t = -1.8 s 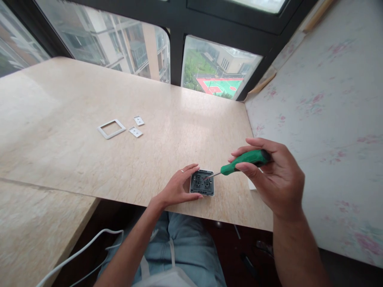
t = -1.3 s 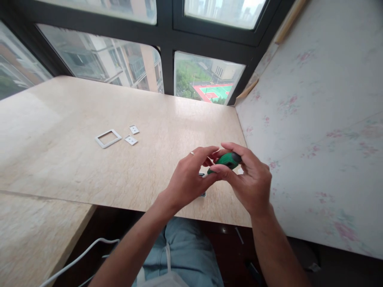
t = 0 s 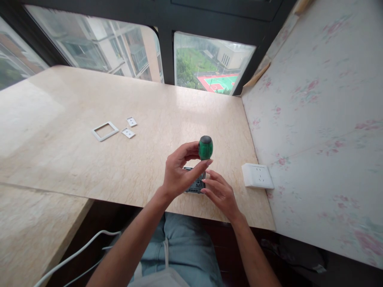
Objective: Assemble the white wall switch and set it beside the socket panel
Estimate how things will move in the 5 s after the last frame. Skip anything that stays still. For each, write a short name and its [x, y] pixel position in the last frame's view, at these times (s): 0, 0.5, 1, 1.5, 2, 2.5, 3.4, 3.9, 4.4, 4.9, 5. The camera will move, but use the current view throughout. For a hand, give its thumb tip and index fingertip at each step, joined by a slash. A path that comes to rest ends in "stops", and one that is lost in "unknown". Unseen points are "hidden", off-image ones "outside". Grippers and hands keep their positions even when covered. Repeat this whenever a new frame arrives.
green-handled screwdriver: [205, 151] [207, 155] [205, 155] [208, 160] [209, 152] [214, 158] [216, 165] [220, 163] [219, 164] [217, 161] [216, 165]
left hand: [211, 162]/[204, 146] [212, 165]/[206, 150] [210, 165]/[205, 151] [208, 172]/[216, 152] [218, 156]/[215, 148] [215, 144]/[227, 157] [219, 150]/[228, 162] [221, 158]/[227, 165] [218, 161]/[221, 165] [218, 161]/[218, 159] [213, 153]/[220, 164]

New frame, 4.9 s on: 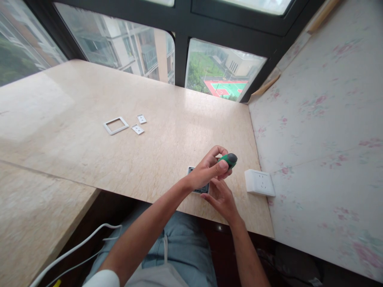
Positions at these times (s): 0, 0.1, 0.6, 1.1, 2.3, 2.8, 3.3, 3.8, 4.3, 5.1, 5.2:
green-handled screwdriver: [226, 163] [225, 167] [228, 165] [225, 163] [227, 167] [228, 166] [230, 165] [230, 160] [226, 171] [220, 165] [220, 166]
left hand: [228, 162]/[226, 161] [224, 154]/[228, 166] [232, 168]/[228, 166] [236, 171]/[227, 162] [219, 157]/[230, 175] [226, 159]/[229, 173] [233, 170]/[227, 167] [234, 162]/[230, 163] [229, 158]/[228, 181] [221, 153]/[222, 177] [218, 153]/[222, 176]

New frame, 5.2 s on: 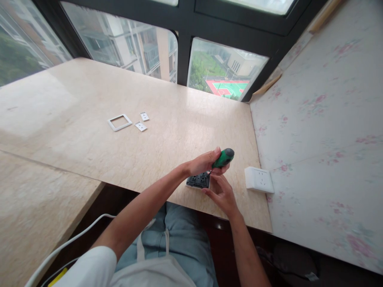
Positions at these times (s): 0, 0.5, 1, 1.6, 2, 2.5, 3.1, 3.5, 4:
green-handled screwdriver: [221, 160] [225, 164] [223, 163] [227, 165] [224, 163] [227, 164] [223, 162] [222, 159] [219, 159]
left hand: [219, 147]/[223, 171] [229, 156]/[226, 168] [226, 141]/[221, 171] [229, 163]/[227, 169] [224, 146]/[225, 171] [232, 176]/[224, 160] [234, 175]/[231, 160] [224, 167]/[231, 152] [219, 163]/[229, 158]

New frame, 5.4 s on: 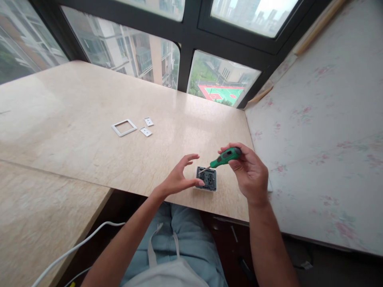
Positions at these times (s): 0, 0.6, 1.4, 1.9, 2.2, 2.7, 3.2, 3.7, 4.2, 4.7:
green-handled screwdriver: [221, 159] [220, 160] [217, 165] [217, 169] [218, 171] [214, 164] [216, 160] [217, 160] [213, 161] [212, 160]
left hand: [205, 183]/[200, 157] [204, 191]/[202, 165] stops
right hand: [228, 158]/[230, 146] [226, 160]/[226, 148] [222, 168]/[218, 155] [225, 173]/[218, 161] [228, 174]/[221, 164] [217, 170]/[215, 153] [214, 156]/[215, 150] [213, 159]/[216, 156] [217, 161]/[206, 149] [215, 162]/[205, 148]

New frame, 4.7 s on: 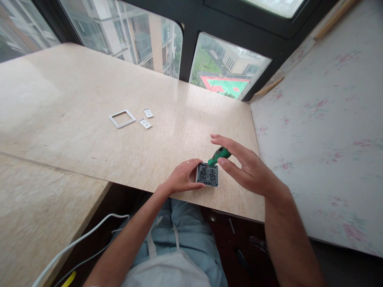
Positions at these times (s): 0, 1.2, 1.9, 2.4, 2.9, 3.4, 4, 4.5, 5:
green-handled screwdriver: [217, 156] [220, 156] [219, 155] [219, 156] [230, 156] [233, 198] [227, 206] [229, 202] [233, 183]
left hand: [206, 186]/[205, 162] [205, 187]/[205, 161] [205, 187]/[204, 161] [204, 187]/[205, 161] [203, 186]/[199, 165] [203, 187]/[198, 168] [204, 186]/[202, 170] [204, 187]/[199, 165] [203, 184]/[203, 156]
right hand: [220, 158]/[209, 143] [220, 158]/[215, 142] [218, 150]/[215, 137] [219, 156]/[213, 134] [232, 153]/[239, 144] [227, 173]/[226, 173] [219, 178]/[217, 172] [224, 176]/[223, 171] [235, 160]/[232, 158]

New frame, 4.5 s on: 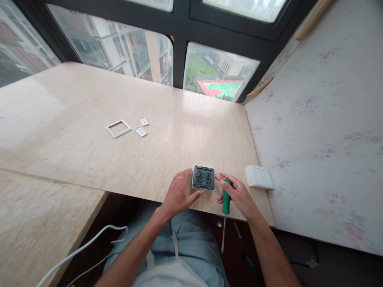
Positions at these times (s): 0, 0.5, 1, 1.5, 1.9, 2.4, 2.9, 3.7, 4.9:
green-handled screwdriver: [226, 205] [228, 186] [218, 168] [213, 153] [231, 143] [224, 162] [219, 170] [219, 170] [215, 165]
square switch base with dark interior: [203, 178] [202, 176] [195, 167] [194, 168] [194, 167] [195, 167] [195, 166] [195, 167] hidden
left hand: [201, 191]/[194, 169] [199, 188]/[198, 160] [192, 178]/[190, 153] stops
right hand: [219, 179]/[219, 173] [228, 162]/[227, 160] [219, 147]/[218, 147] [219, 136]/[218, 138] [237, 138]/[246, 142] [219, 168]/[222, 166] [217, 181]/[212, 174] [219, 180]/[216, 173] [138, 138]/[143, 131]

